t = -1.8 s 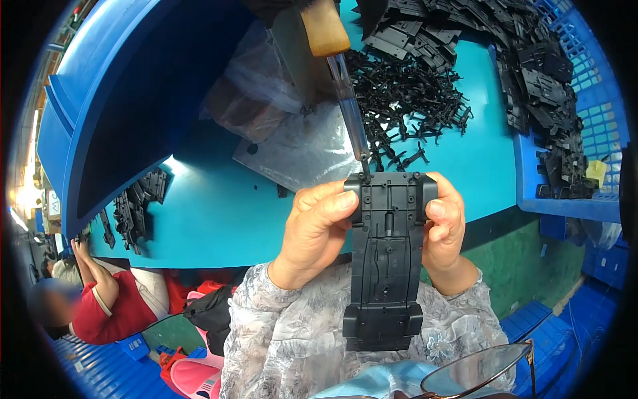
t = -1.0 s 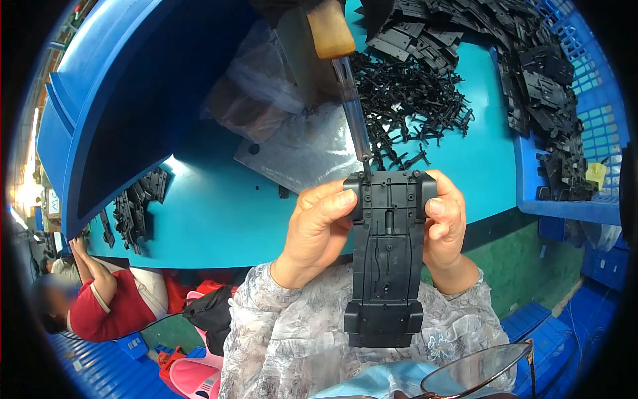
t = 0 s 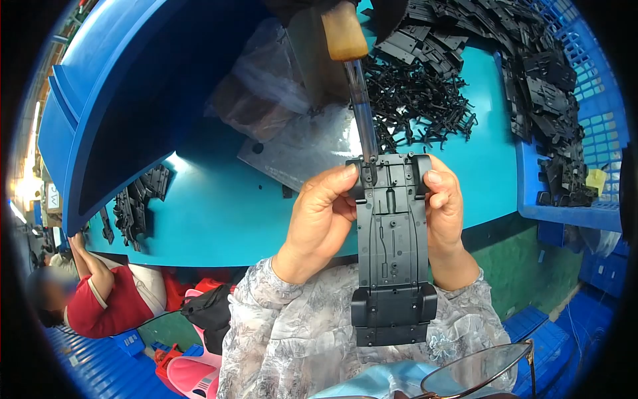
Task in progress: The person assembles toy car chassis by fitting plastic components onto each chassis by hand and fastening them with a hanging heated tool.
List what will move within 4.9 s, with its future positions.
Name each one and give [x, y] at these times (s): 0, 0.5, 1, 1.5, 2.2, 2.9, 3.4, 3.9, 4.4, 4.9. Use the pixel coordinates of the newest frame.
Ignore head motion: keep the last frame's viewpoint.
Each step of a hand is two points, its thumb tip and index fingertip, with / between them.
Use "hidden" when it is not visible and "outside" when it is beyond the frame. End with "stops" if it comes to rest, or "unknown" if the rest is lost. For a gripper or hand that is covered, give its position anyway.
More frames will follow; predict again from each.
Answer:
left hand: [346, 167]/[368, 169] [344, 162]/[368, 163] [343, 158]/[368, 159] [345, 155]/[370, 155] [343, 156]/[371, 155] [344, 157]/[371, 158] [342, 159]/[370, 158] [341, 158]/[367, 161] [339, 159]/[367, 161] [335, 160]/[367, 163]
right hand: [426, 172]/[410, 170] [427, 167]/[408, 163] [429, 163]/[413, 164] [432, 159]/[414, 158] stops

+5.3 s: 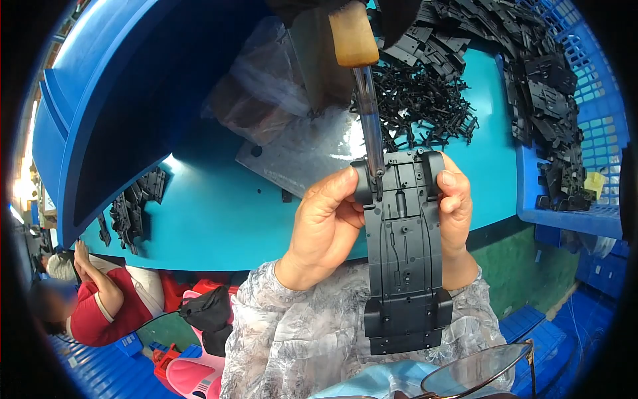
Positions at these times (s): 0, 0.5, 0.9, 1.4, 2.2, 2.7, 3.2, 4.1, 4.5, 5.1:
black toy car chassis: [405, 251] [404, 250] [397, 249] [376, 254] [143, 237] [120, 212] stops
black toy car chassis: hidden hidden hidden hidden hidden hidden [428, 57] [423, 47] [425, 39] [475, 67]
left hand: [341, 168]/[372, 170] [340, 170]/[371, 171] [336, 170]/[363, 174] [319, 191]/[344, 187] [95, 235]/[98, 227] outside unknown
right hand: [441, 171]/[420, 166] [439, 172]/[419, 167] [429, 172]/[410, 168] [403, 185]/[390, 184] [374, 213]/[360, 210] [370, 214]/[358, 210] [406, 211]/[393, 208] [459, 58]/[459, 64] [461, 44]/[459, 48] [521, 65]/[521, 69]

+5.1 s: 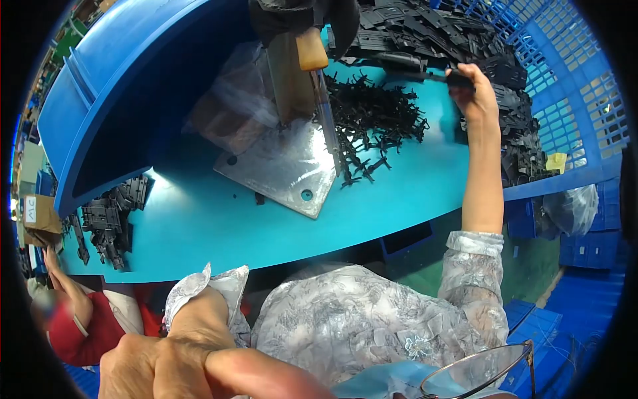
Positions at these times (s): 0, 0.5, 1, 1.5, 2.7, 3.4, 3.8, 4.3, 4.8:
black toy car chassis: [417, 73] [418, 105] [441, 160] [357, 246] [324, 273] [321, 259] [324, 258] [331, 257] [329, 261]
small black plastic axle piece: hidden hidden hidden [384, 169] [384, 169] [373, 171] [380, 171] [344, 199] [334, 208]
right hand: [460, 65]/[460, 68] [461, 104]/[461, 110] [502, 167]/[497, 170] [395, 183]/[389, 180] [372, 230]/[374, 233] [374, 178]/[375, 169] [378, 176]/[379, 166] [355, 199]/[354, 190] [345, 212]/[341, 202]

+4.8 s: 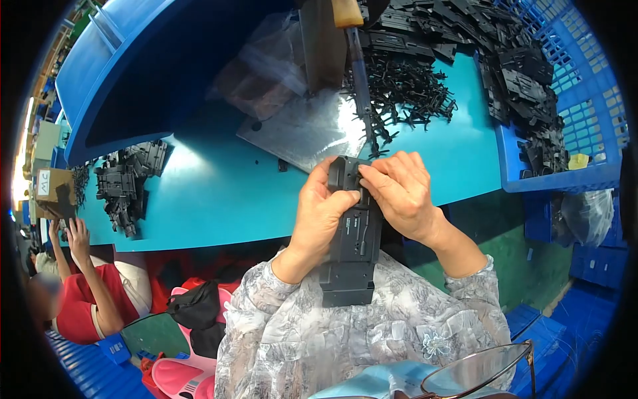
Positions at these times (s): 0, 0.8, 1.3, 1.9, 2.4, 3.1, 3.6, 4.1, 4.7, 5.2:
black toy car chassis: [352, 231] [354, 233] [357, 232] [346, 228] [345, 227] [367, 230] [368, 226] [369, 216] [376, 223] [375, 219]
left hand: [356, 193]/[348, 159] [361, 194]/[354, 160] [361, 195]/[354, 159] [342, 178]/[338, 160] [339, 175]/[337, 159] [360, 179]/[358, 154] [328, 175]/[320, 160] [325, 160]/[344, 176] [319, 148]/[346, 163] [311, 144]/[341, 159]
right hand: [372, 181]/[369, 168] [368, 182]/[366, 171] [366, 186]/[365, 169] [374, 183]/[372, 171] [368, 185]/[368, 171] [361, 210]/[372, 170] [382, 184]/[362, 174] [391, 163]/[366, 163] [390, 152]/[386, 162] [390, 145]/[385, 157]

